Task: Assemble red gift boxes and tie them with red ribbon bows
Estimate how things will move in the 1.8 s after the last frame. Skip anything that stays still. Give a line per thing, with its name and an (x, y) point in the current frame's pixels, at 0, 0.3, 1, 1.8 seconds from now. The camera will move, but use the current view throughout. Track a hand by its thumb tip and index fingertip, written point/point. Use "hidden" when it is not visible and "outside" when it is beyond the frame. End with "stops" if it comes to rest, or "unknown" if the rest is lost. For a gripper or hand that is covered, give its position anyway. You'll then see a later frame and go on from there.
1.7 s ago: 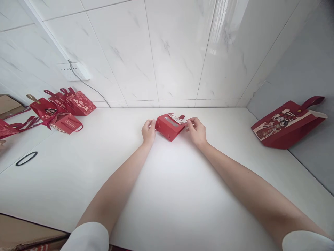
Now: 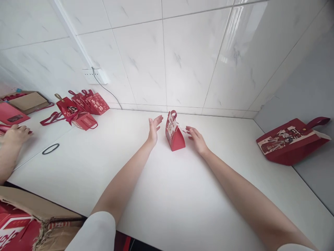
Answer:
triangular red gift box with white printed panel: (175, 135) (164, 138) (142, 154) (78, 184)
left hand: (150, 118)/(164, 116) (169, 125)/(167, 123) (135, 143)/(137, 140) (61, 167)/(68, 167)
right hand: (191, 130)/(186, 129) (180, 141)/(175, 140) (183, 140)/(179, 140) (182, 143)/(178, 144)

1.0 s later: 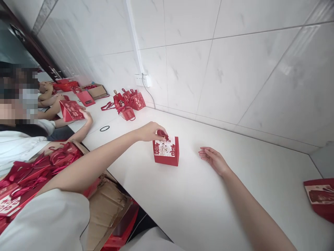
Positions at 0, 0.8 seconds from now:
triangular red gift box with white printed panel: (166, 151) (121, 157)
left hand: (165, 141)/(167, 138) (118, 143)/(120, 144)

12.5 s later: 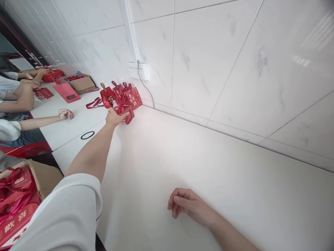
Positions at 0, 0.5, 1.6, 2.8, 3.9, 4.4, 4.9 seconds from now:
small red gift box with ribbon bow and cord handles: (126, 114) (157, 124) (229, 207) (223, 203) (232, 202) (234, 201) (236, 203)
left hand: (128, 115)/(114, 110) (154, 129)/(153, 117) (218, 192)/(201, 194) (228, 188)/(217, 191) (244, 179)/(224, 185) (249, 179)/(239, 182) (256, 203)/(258, 180)
right hand: (174, 197)/(171, 206) (172, 200)/(168, 206) (266, 202)/(248, 193) (240, 197)/(235, 198) (271, 196)/(269, 200) (261, 198)/(259, 178) (250, 191)/(244, 193)

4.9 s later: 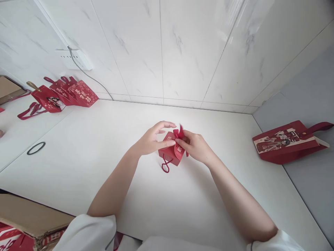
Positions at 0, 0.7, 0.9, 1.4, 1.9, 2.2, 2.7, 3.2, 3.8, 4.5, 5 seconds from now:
small red gift box with ribbon bow and cord handles: (172, 150) (179, 144) (179, 146) (178, 150) (178, 151) (178, 152) (176, 152) (177, 147) (175, 147) (175, 151) (178, 151)
left hand: (175, 143)/(179, 130) (179, 155)/(178, 131) (181, 152)/(177, 139) (175, 141)/(175, 145) (175, 143)/(174, 147) (176, 145)/(177, 146) (177, 143)/(176, 146) (176, 142)/(176, 145) (174, 142)/(173, 145) (168, 145)/(171, 131) (171, 158)/(175, 143)
right hand: (178, 139)/(178, 143) (190, 131)/(189, 127) (185, 137)/(185, 142) (183, 142)/(181, 147) (185, 142)/(183, 149) (185, 143)/(182, 149) (184, 143)/(181, 148) (184, 141)/(184, 146) (189, 134)/(183, 132) (203, 135)/(202, 140) (195, 145)/(189, 147)

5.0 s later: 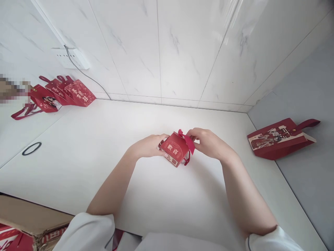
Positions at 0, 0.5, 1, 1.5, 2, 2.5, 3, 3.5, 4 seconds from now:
small red gift box with ribbon bow and cord handles: (175, 149) (174, 150) (174, 150) (174, 150) (178, 151) (176, 154) stops
left hand: (169, 155)/(173, 141) (172, 146)/(172, 138) (170, 142)/(170, 142) (170, 141)/(170, 141) (181, 144)/(177, 138) (182, 145)/(180, 141) (181, 145)/(178, 141) (173, 140)/(176, 139) (154, 159)/(150, 161)
right hand: (192, 143)/(187, 144) (186, 141)/(183, 145) (183, 140)/(177, 139) (183, 144)/(174, 139) (183, 131)/(181, 136) (190, 124)/(191, 129) (232, 109)/(226, 114) (181, 142)/(177, 137) (176, 144)/(172, 142)

